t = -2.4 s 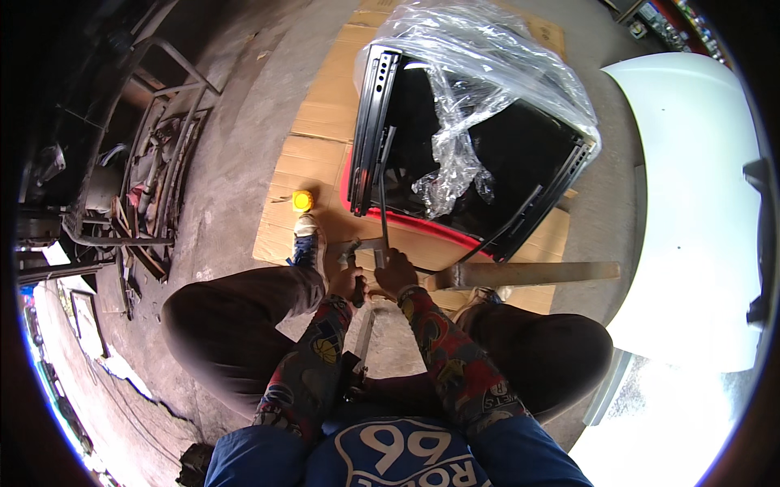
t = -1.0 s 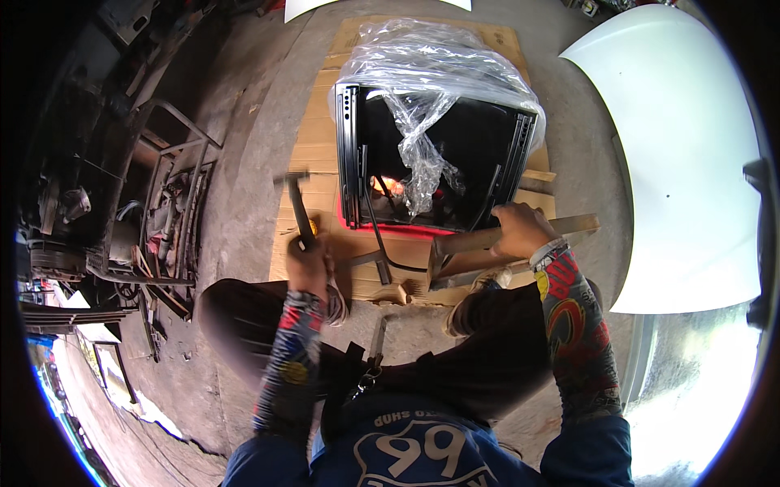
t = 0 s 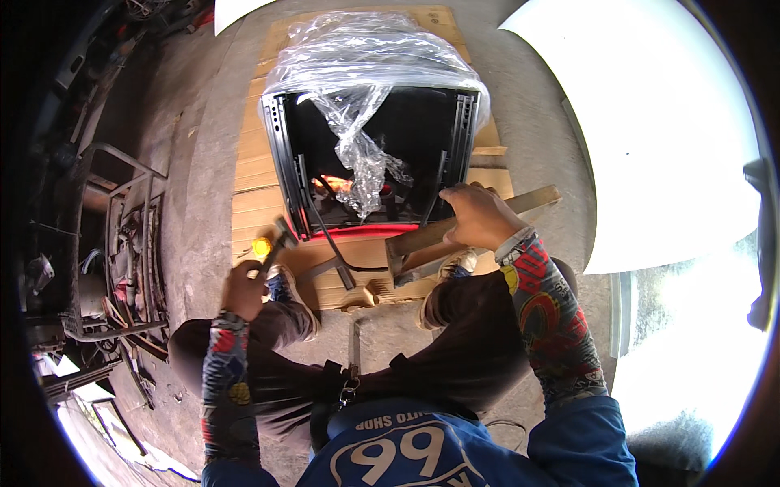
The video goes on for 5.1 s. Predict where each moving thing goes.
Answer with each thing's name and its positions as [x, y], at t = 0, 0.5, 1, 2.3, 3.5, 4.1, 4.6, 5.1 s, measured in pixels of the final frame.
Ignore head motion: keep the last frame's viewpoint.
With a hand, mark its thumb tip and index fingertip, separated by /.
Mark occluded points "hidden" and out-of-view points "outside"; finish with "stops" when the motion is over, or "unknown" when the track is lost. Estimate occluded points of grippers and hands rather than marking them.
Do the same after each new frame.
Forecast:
hammer: [272, 253] [317, 294] [328, 287] [327, 278] stops
left hand: [263, 274]/[261, 268] [310, 303]/[305, 293] [314, 291]/[307, 282] [289, 242]/[277, 236] [308, 264]/[299, 245] [308, 268]/[301, 249] [299, 229]/[290, 226] [309, 269]/[300, 246]
right hand: [450, 237]/[447, 195] [434, 237]/[436, 202] [447, 238]/[443, 197] [478, 237]/[475, 202] [476, 244]/[474, 212] [476, 237]/[472, 208] [471, 233]/[470, 204] [464, 223]/[458, 198]

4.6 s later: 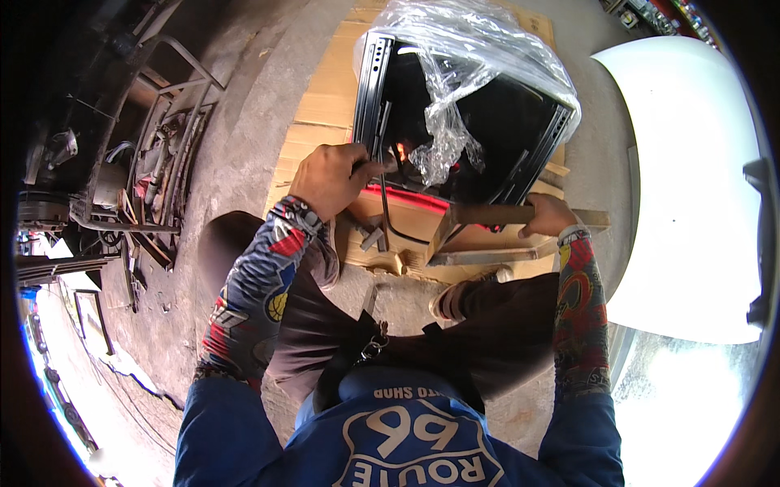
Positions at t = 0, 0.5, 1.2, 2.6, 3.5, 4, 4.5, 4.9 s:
left hand: [372, 173]/[362, 167] [365, 217]/[361, 191] [362, 214]/[357, 195] stops

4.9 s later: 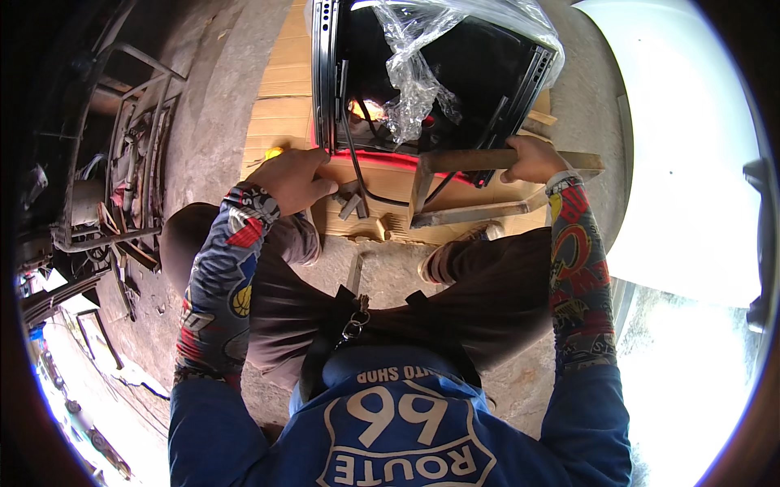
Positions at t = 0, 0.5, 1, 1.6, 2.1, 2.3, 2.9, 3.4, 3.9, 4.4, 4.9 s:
square welded metal frame: [491, 184] [491, 183] [492, 185] [492, 185] [490, 185] [492, 183] [492, 183] [492, 184] [493, 185] [476, 196] [444, 192]
left hand: [331, 186]/[322, 164] [329, 185]/[324, 162] [333, 186]/[324, 164] [348, 193]/[359, 194] [348, 128]/[373, 127] [339, 125]/[374, 132] [353, 192]/[350, 172] [347, 193]/[345, 173] [348, 193]/[341, 174] [342, 189]/[341, 172] [347, 188]/[344, 180]
right hand: [507, 177]/[509, 149] [508, 179]/[510, 147] [508, 180]/[509, 148] [508, 179]/[509, 149] [508, 177]/[509, 152] [508, 177]/[509, 153] [513, 170]/[508, 149] [513, 168]/[507, 150] [515, 173]/[506, 155] [518, 197]/[504, 175] [487, 199]/[480, 181]

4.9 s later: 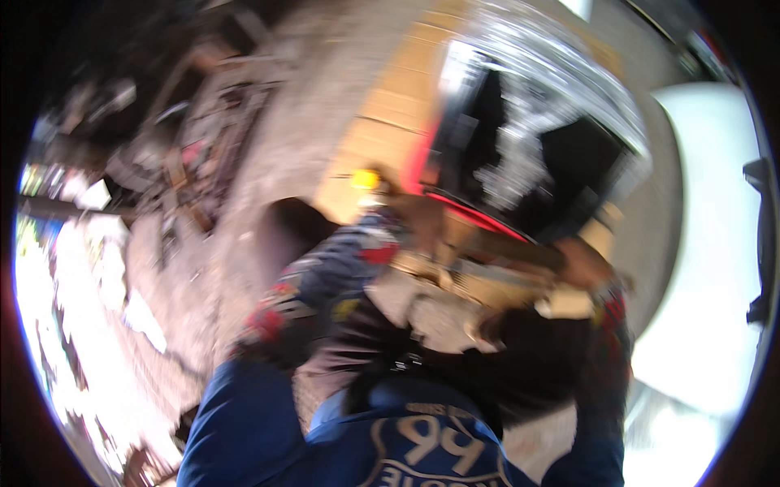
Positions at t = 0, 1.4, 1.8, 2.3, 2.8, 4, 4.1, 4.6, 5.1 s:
square welded metal frame: [518, 262] [491, 254] [491, 256] [493, 257] [515, 264] [517, 259] [516, 259] [506, 260] [490, 257]
left hand: [437, 234]/[435, 225] [312, 166]/[308, 169] [306, 172]/[296, 175] [314, 169]/[303, 177] [313, 180]/[302, 182] [313, 182]/[302, 186] [313, 181]/[302, 185] [312, 185]/[301, 188] [324, 180]/[309, 183]
right hand: [553, 278]/[551, 260] [544, 268]/[537, 250] [547, 263]/[538, 247] [547, 258]/[543, 236] [543, 274]/[545, 246] [544, 271]/[546, 245] [544, 271]/[546, 244] [548, 266]/[551, 230] [552, 264]/[539, 239]

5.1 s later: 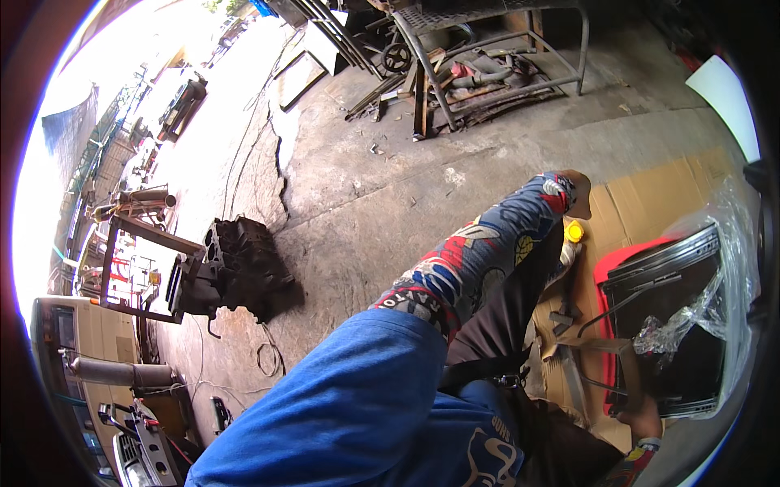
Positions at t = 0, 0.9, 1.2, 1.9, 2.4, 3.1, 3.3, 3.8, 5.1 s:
left hand: [585, 218]/[568, 204] [583, 216]/[568, 206] [584, 216]/[569, 205] [585, 215]/[569, 205] [585, 217]/[568, 205] [575, 221]/[564, 208] [565, 225]/[562, 218] [569, 233]/[569, 225] [584, 230]/[583, 220]

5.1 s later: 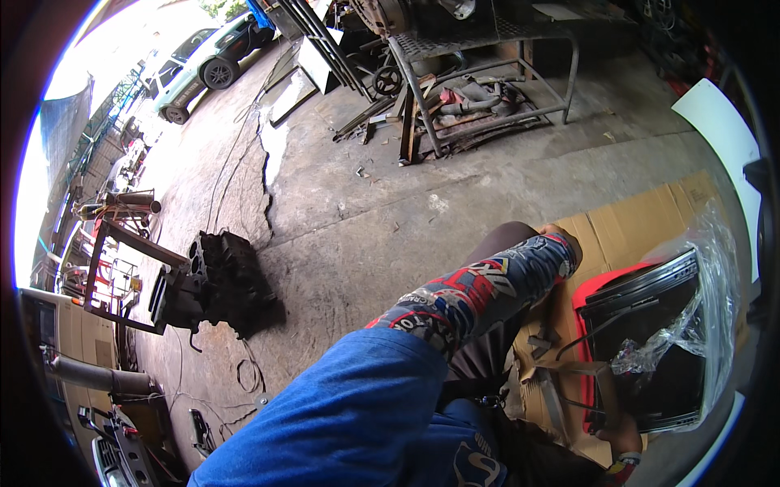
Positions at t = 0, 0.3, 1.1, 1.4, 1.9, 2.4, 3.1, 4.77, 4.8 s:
square welded metal frame: [575, 396] [576, 394] [591, 418] [592, 428] [577, 406] [644, 379] [716, 325] [646, 367] [646, 366]
left hand: [564, 259]/[563, 248] [540, 247]/[536, 238] [607, 316]/[604, 306] [637, 296]/[624, 282] [598, 286]/[583, 271] [579, 167]/[575, 176] [667, 245]/[648, 253] [699, 330]/[706, 320] [700, 330]/[707, 321]
right hand: [601, 435]/[604, 418] [600, 434]/[604, 416] [594, 431]/[607, 420] [593, 442]/[604, 424] [585, 425]/[596, 403] [637, 443]/[651, 436] unknown

